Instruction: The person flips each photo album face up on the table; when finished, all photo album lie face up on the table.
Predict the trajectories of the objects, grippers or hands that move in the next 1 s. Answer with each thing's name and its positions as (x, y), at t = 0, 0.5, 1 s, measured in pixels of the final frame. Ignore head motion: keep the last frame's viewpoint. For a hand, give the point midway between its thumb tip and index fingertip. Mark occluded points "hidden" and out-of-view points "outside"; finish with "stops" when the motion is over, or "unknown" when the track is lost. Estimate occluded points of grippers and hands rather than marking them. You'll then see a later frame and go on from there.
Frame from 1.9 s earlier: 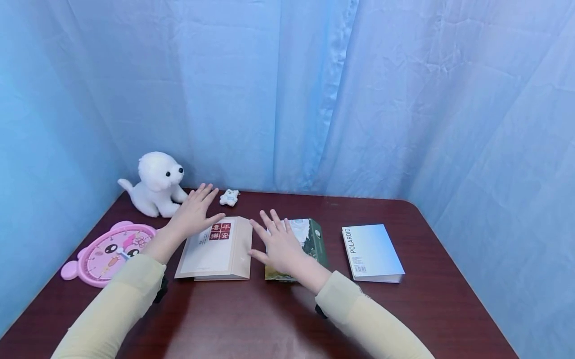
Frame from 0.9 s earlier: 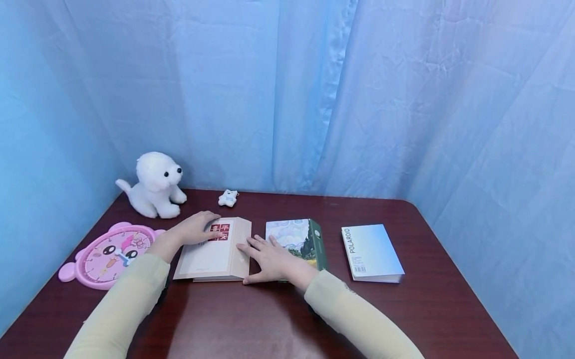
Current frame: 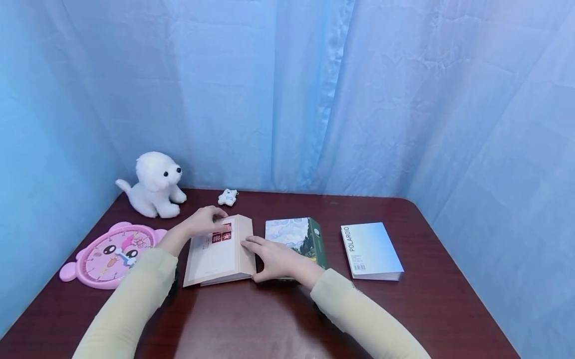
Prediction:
left hand: (235, 222) (239, 213) (236, 204)
right hand: (252, 257) (252, 252) (249, 246)

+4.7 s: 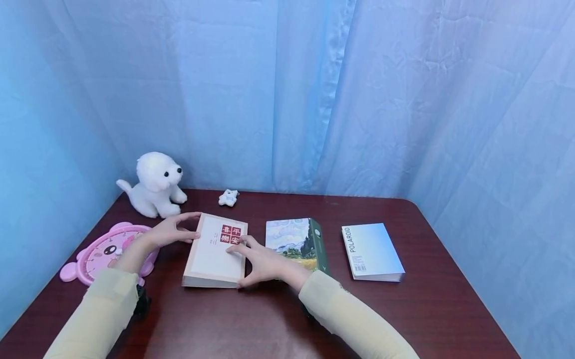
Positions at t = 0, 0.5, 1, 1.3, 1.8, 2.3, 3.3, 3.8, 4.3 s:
left hand: (207, 223) (212, 221) (207, 223) (210, 221) (234, 213) (262, 206) (297, 218) (301, 225) (300, 228)
right hand: (236, 267) (241, 262) (243, 263) (248, 259) (270, 251) (299, 244) (322, 258) stops

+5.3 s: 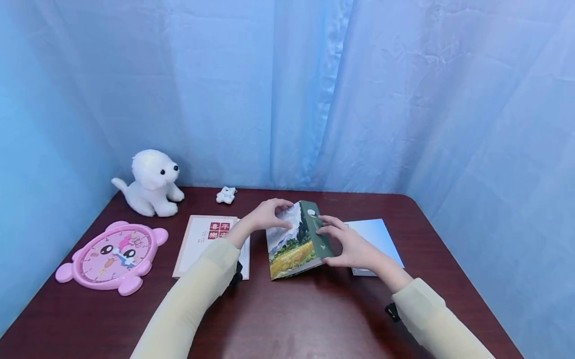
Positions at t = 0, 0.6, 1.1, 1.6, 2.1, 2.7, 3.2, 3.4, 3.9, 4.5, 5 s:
green landscape painting photo album: (297, 241) (297, 238) (296, 235) (303, 227) (302, 232) (286, 238) (286, 241) (285, 241) (294, 248) (289, 247) (290, 246)
left hand: (298, 214) (296, 209) (296, 203) (298, 194) (295, 201) (283, 203) (278, 208) (278, 208) (278, 221) (273, 224) (281, 219)
right hand: (323, 245) (320, 240) (318, 236) (317, 230) (309, 234) (294, 242) (289, 251) (291, 254) (295, 262) (288, 260) (304, 250)

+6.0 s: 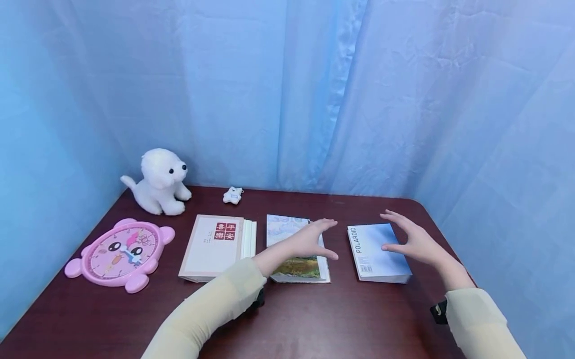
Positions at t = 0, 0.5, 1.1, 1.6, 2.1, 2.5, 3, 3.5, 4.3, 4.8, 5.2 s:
blue Polaroid photo album: (378, 252) (378, 252) (378, 252) (378, 252) (378, 250) (376, 248) (372, 246) (365, 244) (354, 239) (353, 245) (354, 246)
left hand: (341, 238) (351, 249) (357, 256) (355, 257) (355, 257) (353, 254) (355, 247) (359, 232) (350, 226) (347, 232) (343, 235)
right hand: (384, 232) (394, 236) (395, 238) (394, 237) (394, 235) (391, 230) (389, 228) (378, 225) (364, 228) (361, 234) (358, 238)

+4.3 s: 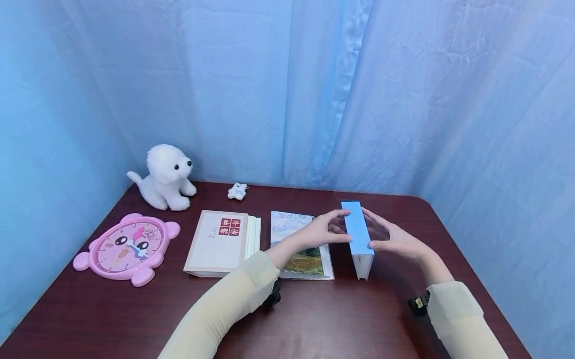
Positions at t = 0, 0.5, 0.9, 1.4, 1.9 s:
left hand: (354, 224) (351, 229) (347, 233) (345, 239) (347, 246)
right hand: (369, 226) (366, 232) (362, 236) (363, 241) (368, 244)

